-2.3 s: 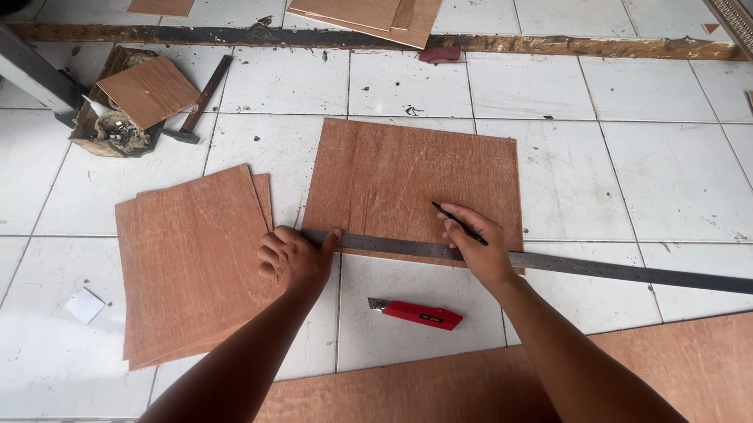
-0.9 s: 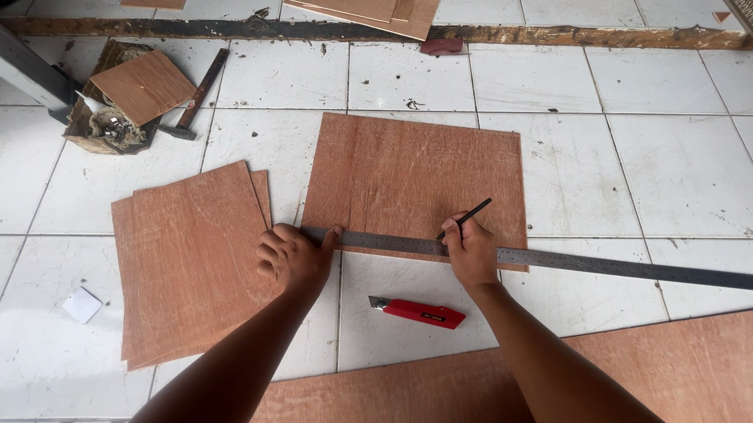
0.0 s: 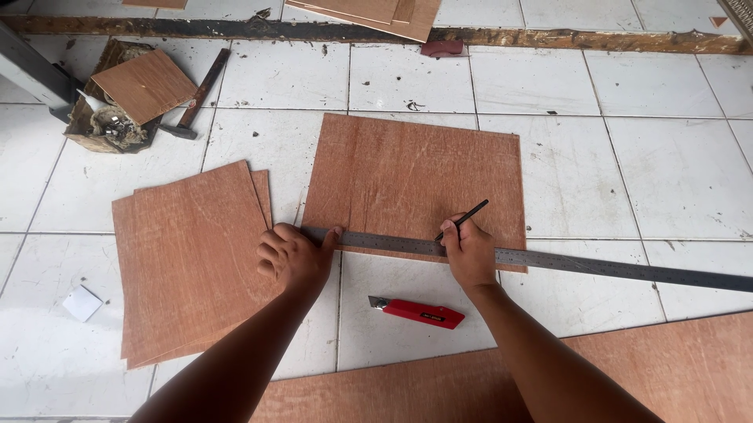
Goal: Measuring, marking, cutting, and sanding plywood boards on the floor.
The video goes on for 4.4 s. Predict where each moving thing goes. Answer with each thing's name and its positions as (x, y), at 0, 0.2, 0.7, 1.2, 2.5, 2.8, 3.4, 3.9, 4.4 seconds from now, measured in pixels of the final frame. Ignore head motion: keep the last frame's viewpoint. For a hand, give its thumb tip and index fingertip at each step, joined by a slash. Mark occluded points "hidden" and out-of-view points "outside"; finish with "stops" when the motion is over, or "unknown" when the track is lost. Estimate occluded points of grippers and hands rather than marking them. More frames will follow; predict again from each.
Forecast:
plywood board with dark streaks: (415, 188) (415, 188) (415, 188) (415, 188) (415, 188) (415, 188) (404, 185) (346, 240) (353, 247)
long steel ruler: (524, 257) (524, 257) (524, 257) (525, 258) (525, 258) (533, 259) (556, 278) (526, 223) (497, 200)
black pen: (462, 220) (463, 220) (462, 219) (462, 220) (461, 219) (492, 203) (537, 255) (501, 213) (473, 192)
left hand: (338, 227)/(298, 232) (339, 226)/(298, 233) (339, 225)/(298, 233) (340, 227)/(298, 234) (340, 226)/(300, 234) (333, 231)/(297, 230) (292, 241)/(295, 215) (228, 271)/(222, 269) (252, 198)/(235, 204)
right hand: (449, 222)/(443, 231) (449, 223)/(443, 231) (449, 222)/(443, 231) (449, 222)/(442, 232) (447, 223)/(444, 230) (479, 205)/(470, 204) (530, 281)/(520, 257) (496, 230)/(485, 209) (470, 207)/(458, 189)

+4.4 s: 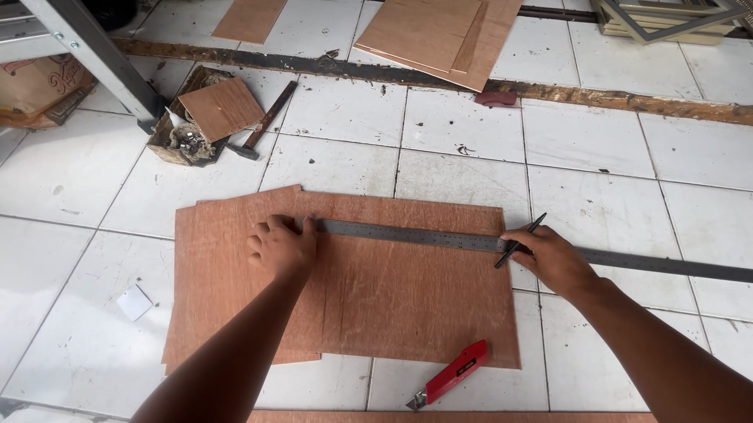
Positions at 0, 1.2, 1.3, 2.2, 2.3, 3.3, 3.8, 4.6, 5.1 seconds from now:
plywood board with dark streaks: (398, 280) (393, 272) (393, 272) (393, 272) (393, 272) (393, 272) (393, 272) (416, 292) (405, 283)
long steel ruler: (547, 251) (510, 242) (507, 242) (510, 241) (512, 240) (351, 69) (404, 264) (443, 310) (432, 290)
black pen: (520, 240) (452, 215) (452, 214) (446, 215) (445, 214) (411, 155) (457, 361) (477, 375) (461, 401)
left hand: (308, 220)/(290, 224) (328, 213)/(289, 221) (329, 213)/(291, 222) (329, 214)/(293, 222) (329, 214)/(292, 221) (464, 235)/(466, 231) (403, 308)/(417, 302) (345, 326)/(325, 295) (428, 321)/(422, 269)
right hand: (516, 255)/(505, 235) (435, 209)/(426, 217) (435, 207)/(426, 217) (426, 212)/(425, 222) (426, 211)/(426, 222) (380, 152)/(397, 130) (448, 375)/(431, 348) (454, 382)/(463, 347) (435, 417)/(450, 367)

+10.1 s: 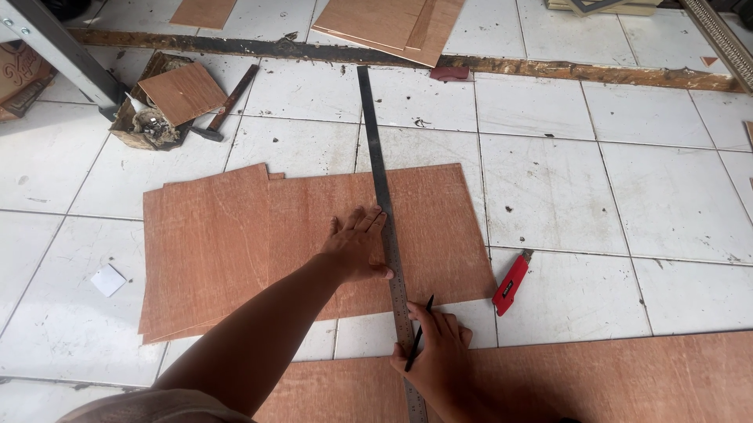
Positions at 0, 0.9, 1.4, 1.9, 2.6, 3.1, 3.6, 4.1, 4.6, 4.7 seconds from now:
black pen: (420, 333) (419, 333) (551, 278) (551, 291) stops
red utility knife: (511, 283) (511, 283) (511, 283) (523, 259) (389, 174) (400, 237) (423, 360) (398, 171) (412, 300) (421, 331)
left hand: (389, 279)/(382, 212) (391, 282)/(381, 214) (393, 286)/(380, 217) (396, 286)/(383, 217) (393, 281)/(382, 212) (392, 282)/(381, 216) (389, 292)/(381, 216) (397, 284)/(383, 227) stops
right hand: (399, 350)/(410, 306) (398, 348)/(412, 303) (551, 294)/(541, 272) (511, 258)/(514, 274) (384, 182)/(395, 192) (392, 249)/(407, 258) (418, 376)/(432, 385) (393, 179)/(401, 187) (411, 317)/(422, 319) (422, 344)/(428, 350)

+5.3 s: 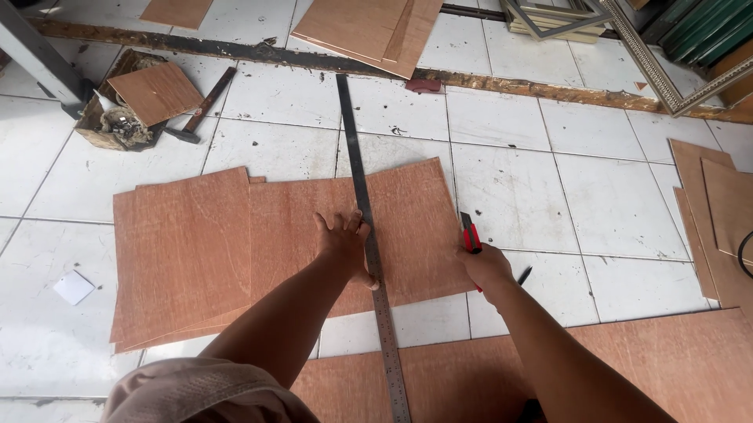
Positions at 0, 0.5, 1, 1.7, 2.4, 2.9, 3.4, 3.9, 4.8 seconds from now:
plywood board with dark streaks: (312, 251) (312, 251) (312, 251) (312, 251) (287, 241) (203, 256) (301, 244) (330, 246) (376, 250)
stack of plywood panels: (185, 257) (185, 257) (185, 257) (185, 257) (185, 257) (185, 257) (274, 245) (302, 247) (337, 251)
small plywood offcut: (418, 233) (508, 213) outside outside stops
long steel ruler: (372, 249) (372, 249) (372, 249) (372, 249) (372, 249) (372, 249) (408, 260) (505, 245) (488, 325)
red utility knife: (472, 241) (538, 244) outside (368, 239) (374, 252) (277, 271) (402, 262) (536, 231) (537, 275)
left hand: (377, 286)/(362, 230) (379, 278)/(369, 226) (408, 258)/(396, 216) (281, 245)/(254, 223) (234, 261)/(241, 274) (143, 271)/(94, 291) (260, 264)/(245, 259) (279, 276)/(269, 259) (324, 257)/(312, 252)
right hand: (457, 253)/(472, 254) (515, 251)/(534, 242) outside (373, 256)/(378, 253) (358, 271)/(368, 264) (258, 303)/(270, 288) (410, 287)/(413, 265) (520, 247)/(527, 250) (523, 286)/(528, 285)

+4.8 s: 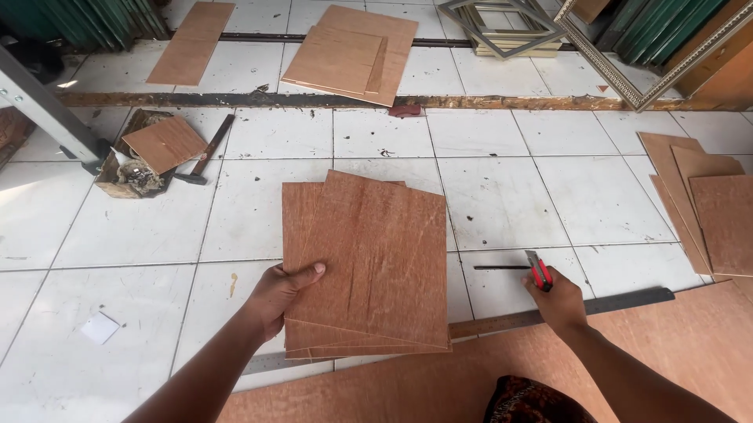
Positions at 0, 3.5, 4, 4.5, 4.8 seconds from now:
plywood board with dark streaks: (376, 260) (475, 92) (407, 195) stops
stack of plywood panels: (344, 269) (420, 115) (384, 215) (394, 212) (394, 212)
long steel ruler: (494, 323) (675, 280) stops
red utility knife: (540, 274) hidden hidden (568, 108) (495, 167)
left hand: (328, 268)/(318, 268) (426, 104)/(414, 137) (364, 216)/(349, 239) (430, 179)/(379, 164) (413, 238)/(370, 200)

